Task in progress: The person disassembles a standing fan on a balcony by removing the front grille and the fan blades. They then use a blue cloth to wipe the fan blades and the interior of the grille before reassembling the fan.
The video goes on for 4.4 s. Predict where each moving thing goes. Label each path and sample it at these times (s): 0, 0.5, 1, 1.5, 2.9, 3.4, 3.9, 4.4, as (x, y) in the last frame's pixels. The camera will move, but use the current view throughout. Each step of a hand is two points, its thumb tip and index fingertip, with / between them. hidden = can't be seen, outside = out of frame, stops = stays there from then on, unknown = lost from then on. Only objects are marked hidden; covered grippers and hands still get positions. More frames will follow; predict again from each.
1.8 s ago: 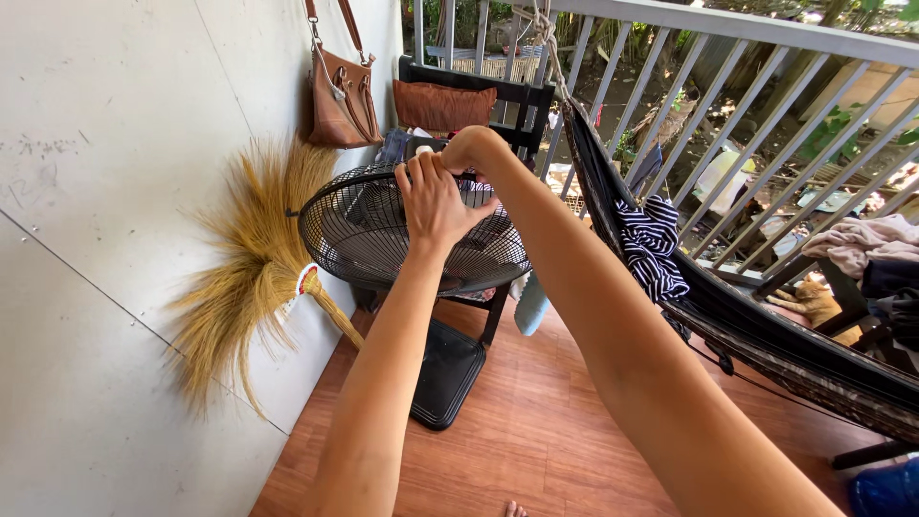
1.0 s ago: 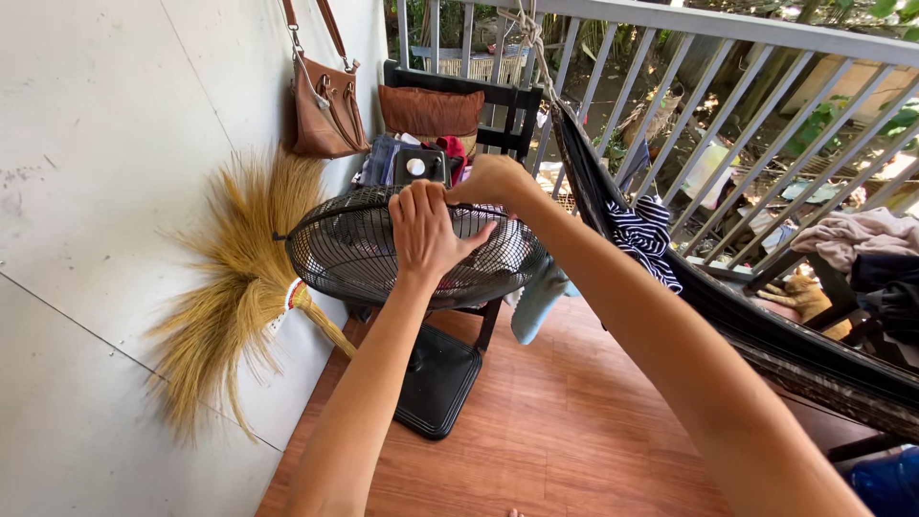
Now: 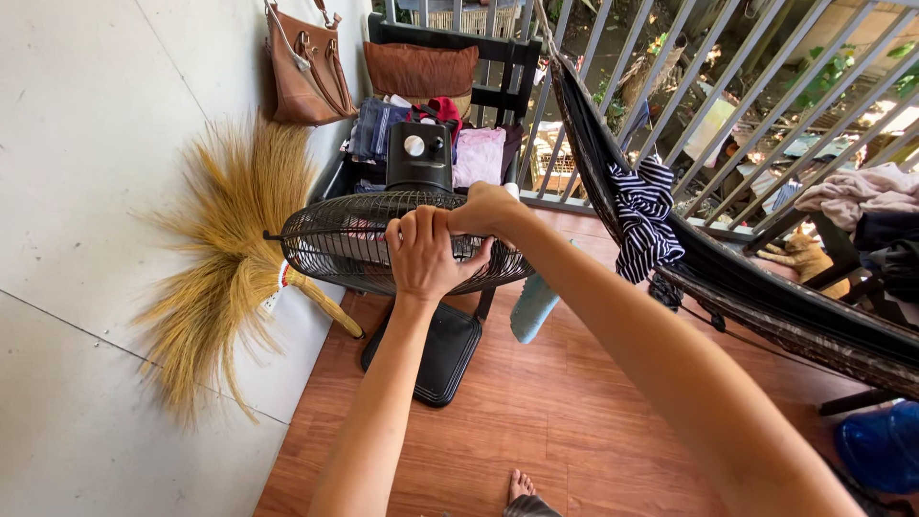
black wire front fan grille: (405, 261) (407, 264) (410, 259) (410, 259) (407, 280) (410, 277) stops
left hand: (490, 240)/(442, 226) (481, 235)/(442, 231) (480, 239)/(442, 230) (473, 259)/(428, 220) (469, 269)/(414, 260) (470, 267)/(420, 264) (466, 270)/(423, 261) (474, 270)/(426, 263)
right hand: (451, 224)/(479, 222) (472, 214)/(486, 212) (492, 238)/(483, 225) (492, 247)/(484, 228) (461, 207)/(477, 204) (463, 204)/(480, 201) (454, 169)/(468, 170) (375, 236)/(364, 209)

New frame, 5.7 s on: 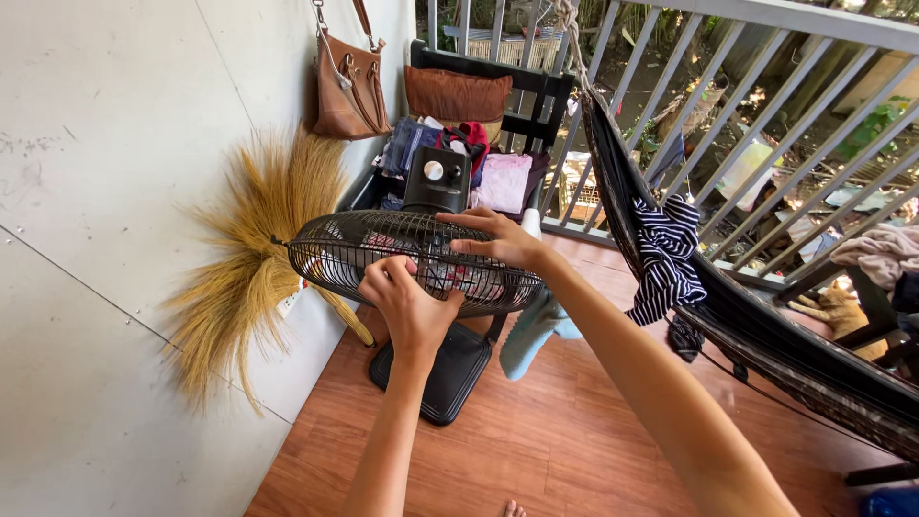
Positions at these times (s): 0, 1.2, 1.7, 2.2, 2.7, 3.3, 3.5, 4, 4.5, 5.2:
black standing fan: (427, 225) (431, 222) (429, 219) (422, 216) (434, 214) (451, 219) (454, 217) (456, 211) (462, 206) (467, 222)
black wire front fan grille: (414, 283) (417, 280) (413, 278) (406, 275) (418, 269) (427, 266) (434, 266) (433, 261) (437, 247) (440, 256)
left hand: (457, 283)/(410, 263) (451, 282)/(409, 260) (442, 282)/(404, 255) (436, 274)/(396, 245) (437, 267)/(407, 241) (419, 271)/(401, 245) (423, 272)/(402, 241) (430, 228)/(406, 232) (440, 230)/(396, 231) (420, 237)/(389, 245)
right hand: (450, 245)/(438, 213) (467, 254)/(435, 219) (476, 245)/(432, 225) (456, 239)/(421, 228) (462, 236)/(421, 223) (450, 235)/(429, 229) (448, 238)/(436, 231) (442, 230)/(435, 222) (439, 223)/(427, 213) (425, 229)/(417, 222)

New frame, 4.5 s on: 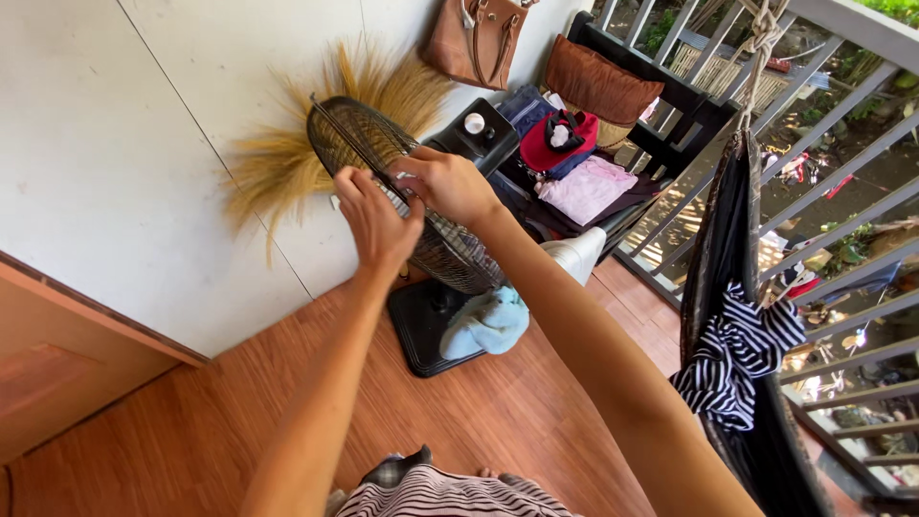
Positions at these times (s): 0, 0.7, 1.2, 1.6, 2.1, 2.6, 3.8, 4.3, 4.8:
black standing fan: (441, 187) (446, 205) (448, 206) (443, 208) (445, 196) (453, 197) (404, 178) (399, 214) (414, 248)
black wire front fan grille: (395, 210) (399, 220) (402, 219) (399, 224) (386, 218) (400, 223) (371, 215) (385, 230) (412, 230)
left hand: (414, 198)/(370, 176) (392, 193)/(361, 185) (378, 204)/(367, 188) (379, 208)/(366, 191) (375, 212)/(365, 215) (381, 210)/(365, 191) (401, 219)/(407, 200) (419, 214)/(418, 202) (462, 192)/(442, 158)
right hand: (403, 188)/(395, 173) (394, 188)/(390, 177) (398, 185)/(398, 182) (392, 186)/(396, 180) (389, 151)/(399, 144) (424, 167)/(415, 142) (400, 249)/(419, 180) (423, 253)/(435, 183) (440, 237)/(466, 196)

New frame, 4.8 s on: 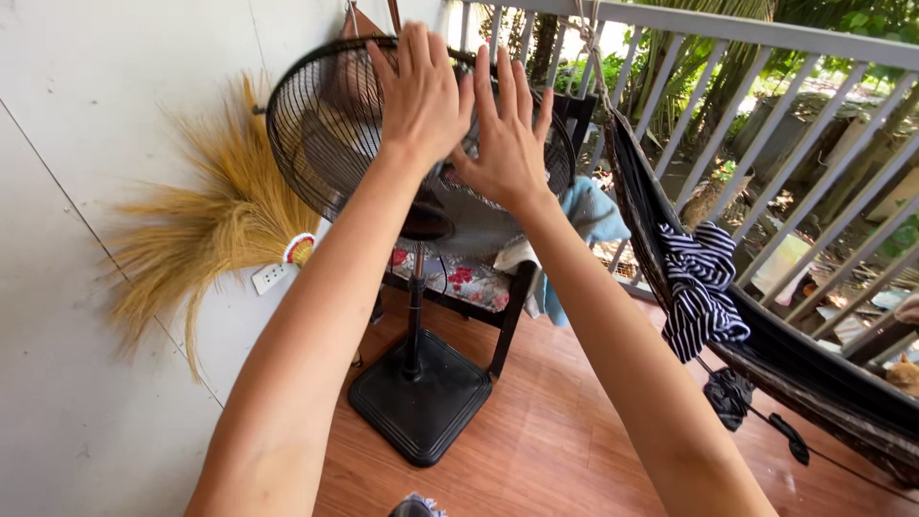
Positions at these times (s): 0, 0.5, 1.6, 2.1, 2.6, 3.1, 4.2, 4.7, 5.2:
black standing fan: (428, 180) (426, 182) (424, 103) (427, 70) (427, 86) (437, 78) (423, 138) (426, 170) (432, 152)
black wire front fan grille: (419, 155) (416, 152) (410, 94) (401, 59) (402, 65) (404, 58) (416, 104) (423, 131) (422, 148)
left hand: (466, 76)/(431, 43) (468, 80)/(434, 47) (441, 46)/(433, 47) (441, 32)/(432, 22) (445, 46)/(437, 44) (454, 58)/(446, 56) unknown
right hand: (456, 148)/(488, 50) (453, 158)/(489, 59) (452, 120)/outside (456, 75)/outside (449, 69)/outside (459, 80)/outside (463, 107)/(472, 19) (451, 118)/(482, 29) (432, 130)/(476, 48)

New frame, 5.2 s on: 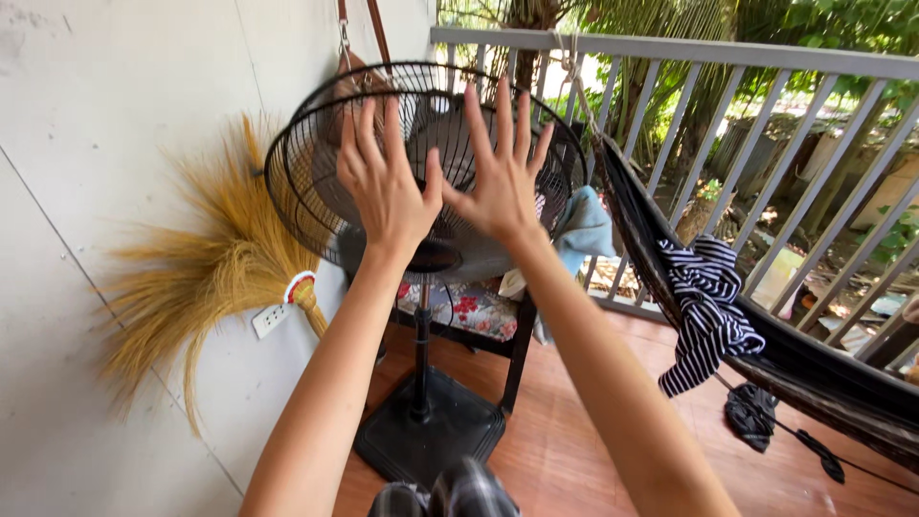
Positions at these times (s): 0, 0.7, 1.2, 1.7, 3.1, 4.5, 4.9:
black wire front fan grille: (424, 187) (405, 340) (422, 316) (429, 339) (406, 365) (551, 362) (548, 357)
light blue cloth: (582, 230) (582, 230) (582, 230) (582, 230) (534, 363) (587, 365) (586, 362)
left hand: (430, 155)/(387, 102) (425, 280)/(407, 248) (440, 284)/(433, 254) (460, 275)/(440, 281) (425, 285)/(404, 297) (514, 342)/(509, 345) (509, 345)/(502, 344)
right hand: (432, 170)/(473, 93) (445, 301)/(475, 272) (438, 309)/(458, 293) (452, 291)/(465, 273) (522, 310)/(530, 299) (552, 337)/(556, 338) (549, 331)/(553, 330)

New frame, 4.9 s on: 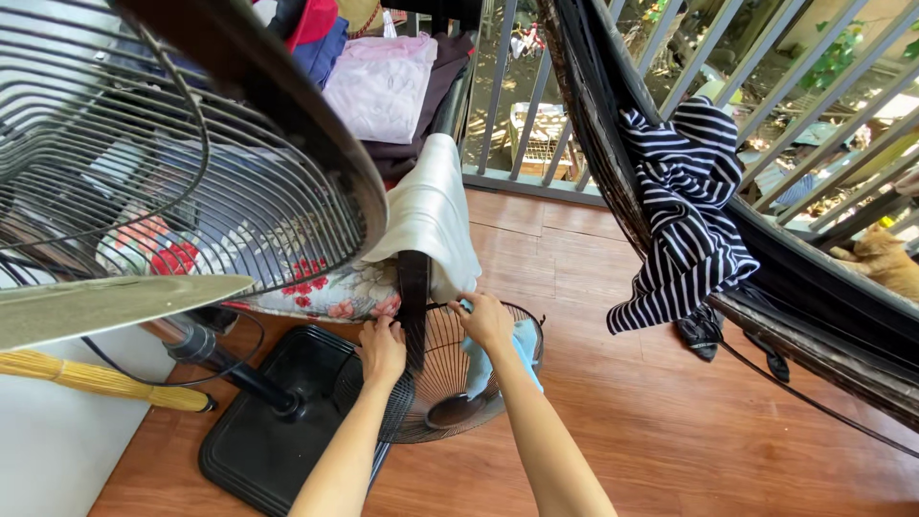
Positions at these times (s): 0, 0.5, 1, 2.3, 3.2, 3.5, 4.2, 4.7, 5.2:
black wire front fan grille: (438, 373) (431, 363) (437, 365) outside stops
light blue cloth: (505, 356) (509, 371) (509, 371) outside outside outside outside outside hidden
left hand: (399, 327)/(390, 324) (427, 364)/(412, 315) (412, 374)/(417, 318) (198, 479)/(204, 447) outside outside unknown
right hand: (451, 305)/(459, 298) (449, 317)/(452, 286) (442, 337)/(447, 299) (44, 495)/(80, 417) outside (74, 349)/(153, 264) unknown

